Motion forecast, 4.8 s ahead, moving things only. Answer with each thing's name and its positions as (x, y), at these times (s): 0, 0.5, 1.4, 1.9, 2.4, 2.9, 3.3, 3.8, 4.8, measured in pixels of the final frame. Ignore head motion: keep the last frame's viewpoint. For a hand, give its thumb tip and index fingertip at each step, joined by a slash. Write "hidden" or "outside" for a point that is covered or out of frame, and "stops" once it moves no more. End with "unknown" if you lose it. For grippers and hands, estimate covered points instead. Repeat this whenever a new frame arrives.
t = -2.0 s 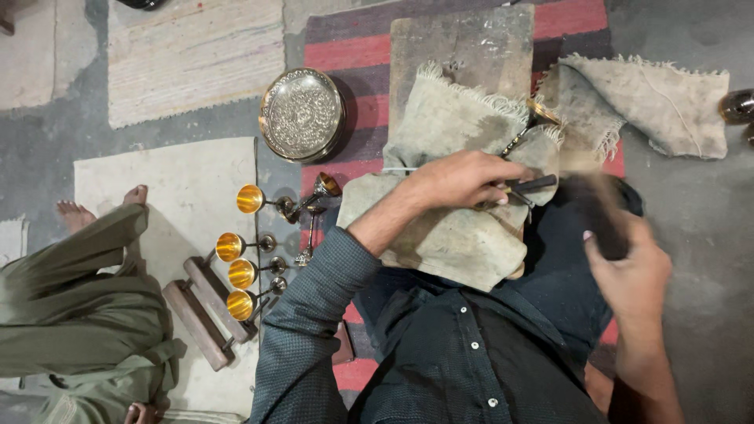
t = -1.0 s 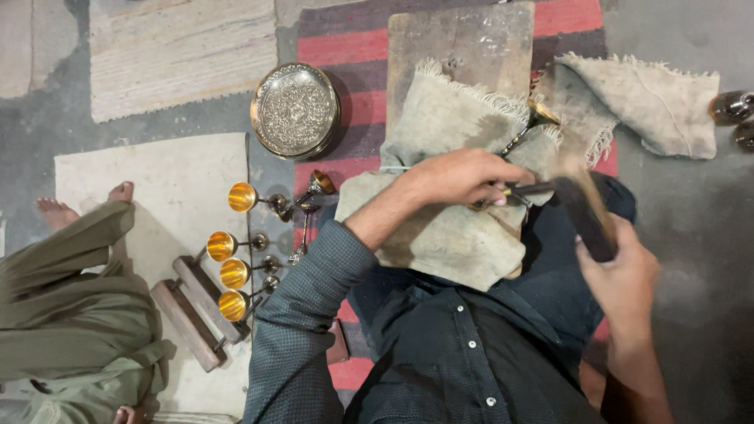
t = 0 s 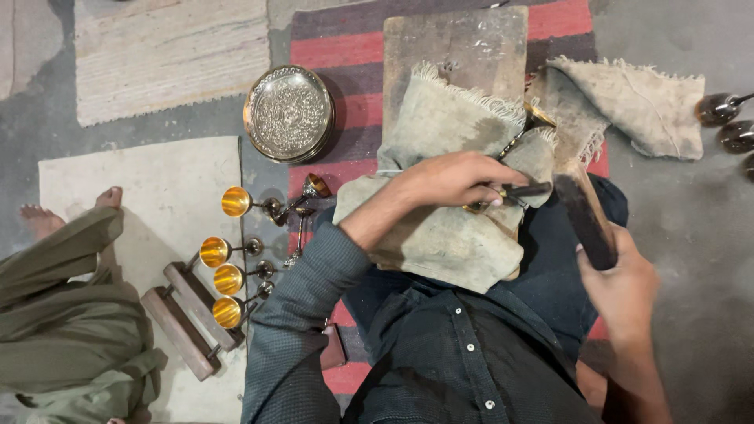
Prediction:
dark wooden mallet stick: (586, 217) (600, 74) (573, 175) (580, 172) (573, 175) (585, 188) (652, 221) (642, 213) (599, 214)
dark-handled engraving chisel: (523, 192) (483, 156) (516, 173) (518, 172) (515, 173) (513, 170) (526, 183) stops
left hand: (504, 205)/(533, 182) (483, 186)/(489, 147) (502, 193)/(519, 164) (502, 195)/(520, 164) (502, 194)/(522, 163) (500, 190)/(517, 165) (507, 199)/(531, 174) stops
right hand: (580, 246)/(604, 229) (549, 120)/(580, 99) (587, 213)/(607, 180) (593, 216)/(613, 181) (584, 216)/(605, 184) (600, 235)/(618, 201) (592, 247)/(631, 223) (575, 238)/(613, 211) (574, 238)/(598, 220)

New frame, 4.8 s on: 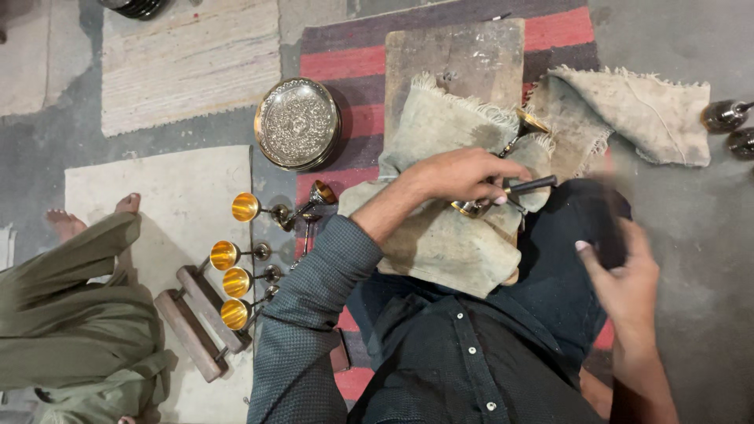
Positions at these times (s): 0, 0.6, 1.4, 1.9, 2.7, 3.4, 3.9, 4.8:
dark wooden mallet stick: (604, 221) (616, 194) (587, 166) (627, 130) (597, 171) (590, 161) (650, 156) (620, 177)
dark-handled engraving chisel: (528, 186) (516, 166) (513, 169) (514, 169) (519, 169) (521, 172) stops
left hand: (506, 201)/(532, 180) (503, 193)/(515, 161) (502, 194)/(508, 162) (502, 193)/(513, 158) (505, 193)/(521, 160) (505, 193)/(522, 161) stops
right hand: (579, 245)/(604, 227) (591, 241)/(617, 213) (593, 199)/(620, 173) (583, 188)/(612, 173) (577, 205)/(600, 180) (580, 208)/(598, 186) (592, 186)/(617, 180) (578, 206)/(592, 207)

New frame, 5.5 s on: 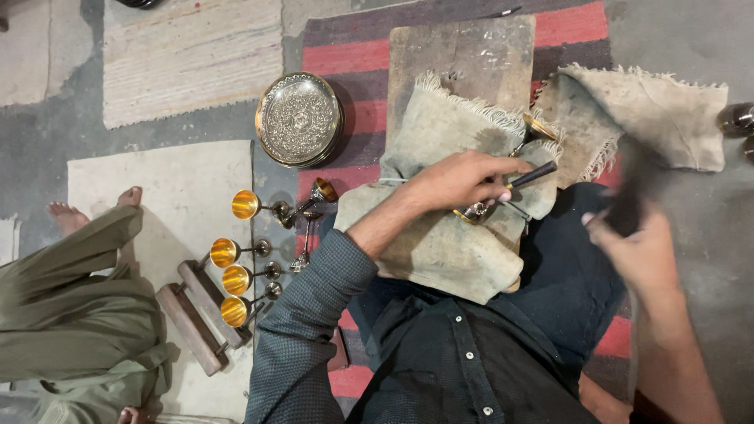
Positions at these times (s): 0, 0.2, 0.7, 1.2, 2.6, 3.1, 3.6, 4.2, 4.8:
dark wooden mallet stick: (633, 188) (616, 197) (620, 218) (635, 204) (653, 189) (612, 200) (677, 179) (666, 185) (655, 182)
right hand: (587, 222)/(604, 202) (587, 225)/(604, 200) (595, 258)/(623, 233) (609, 246)/(643, 209) (615, 230)/(643, 208) (617, 241)/(641, 197) (622, 227)/(651, 212) (621, 226)/(653, 209) (633, 228)/(666, 192)

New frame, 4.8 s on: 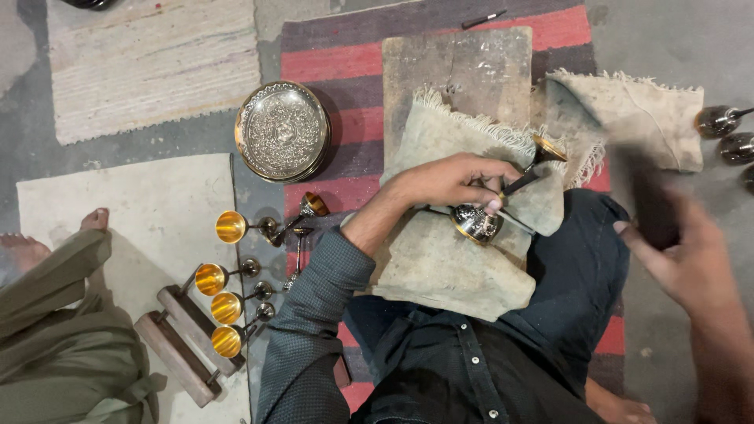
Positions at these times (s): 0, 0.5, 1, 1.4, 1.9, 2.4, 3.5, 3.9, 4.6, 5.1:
dark wooden mallet stick: (644, 186) (672, 190) (597, 237) (594, 220) (637, 211) (590, 219) (594, 199) (592, 195) (619, 166) (620, 149)
dark-handled engraving chisel: (516, 185) (512, 185) (513, 207) (516, 204) (521, 204) (514, 203) (508, 192) (502, 191) (494, 184) (493, 181)
left hand: (497, 206)/(524, 181) (496, 204)/(518, 178) (501, 229)/(519, 200) (504, 223)/(525, 195) (500, 223)/(522, 194) (496, 223)/(517, 192) (490, 216)/(510, 189) (489, 216)/(507, 190) (484, 207)/(503, 181) (484, 204)/(502, 178)
right hand: (625, 231)/(655, 195) (623, 232)/(652, 200) (594, 277)/(622, 244) (614, 267)/(630, 222) (615, 252)/(649, 207) (618, 266)/(628, 212) (616, 235)/(639, 183) (621, 240)/(625, 179) (611, 209)/(637, 150) (617, 195)/(642, 143)

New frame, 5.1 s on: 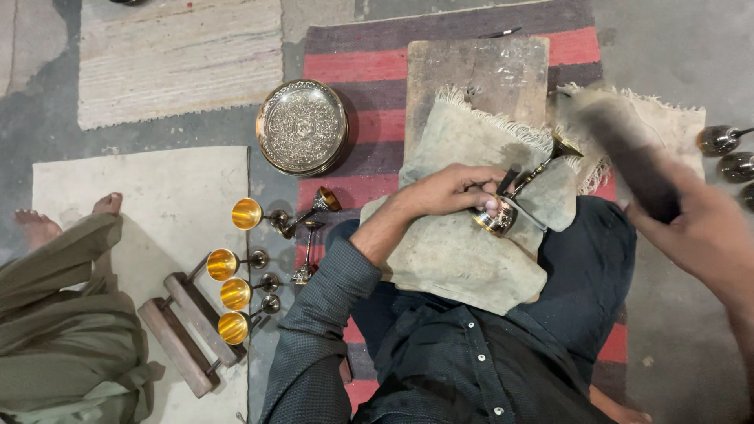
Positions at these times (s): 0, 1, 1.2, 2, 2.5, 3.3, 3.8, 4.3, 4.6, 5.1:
dark wooden mallet stick: (628, 157) (616, 156) (605, 164) (601, 102) (591, 139) (624, 217) (591, 216) (631, 216) (616, 233) (653, 237)
dark-handled engraving chisel: (504, 184) (499, 182) (498, 178) (480, 172) (521, 188) (528, 194) (528, 196) (530, 197) (532, 198) (535, 200)
left hand: (495, 205)/(513, 182) (490, 207)/(504, 185) (492, 203)/(506, 185) (483, 201)/(486, 179) (514, 212)/(527, 176) (512, 213)/(533, 183) (517, 214)/(538, 183) (515, 217)/(534, 186) (516, 217)/(538, 187) (514, 217)/(538, 192)
right hand: (625, 201)/(649, 152) (622, 200)/(636, 139) (626, 201)/(638, 148) (551, 152)/(583, 126) (564, 185)/(605, 152) (603, 242)/(634, 230) (602, 245)/(634, 217) (604, 255)/(632, 231) (603, 255)/(631, 241) (602, 260)/(634, 235)

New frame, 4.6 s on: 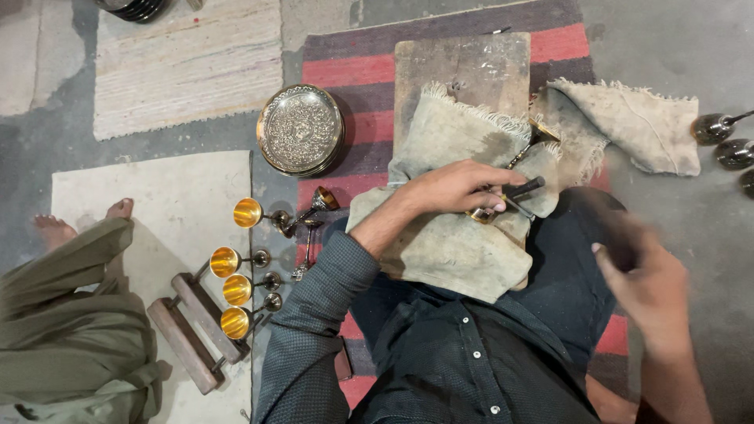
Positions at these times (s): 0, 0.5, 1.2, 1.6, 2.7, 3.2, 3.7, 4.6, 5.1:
dark wooden mallet stick: (610, 224) (646, 225) (639, 239) (690, 238) (599, 150) (634, 175) (673, 201) (619, 192) (616, 213)
dark-handled engraving chisel: (522, 190) (526, 192) (528, 195) (527, 195) (498, 173) (490, 149) (524, 174) stops
left hand: (507, 208)/(528, 178) (506, 209)/(529, 184) (505, 211)/(534, 187) (503, 207)/(529, 186) (488, 198)/(501, 164) (492, 180)/(498, 152) (507, 201)/(524, 168) stops
right hand: (598, 246)/(627, 232) (597, 250)/(627, 225) (599, 251)/(631, 225) (607, 247)/(633, 240) (612, 194)/(623, 146) (617, 226)/(652, 192) (621, 221)/(660, 192) (592, 217)/(625, 195) (592, 254)/(615, 230)

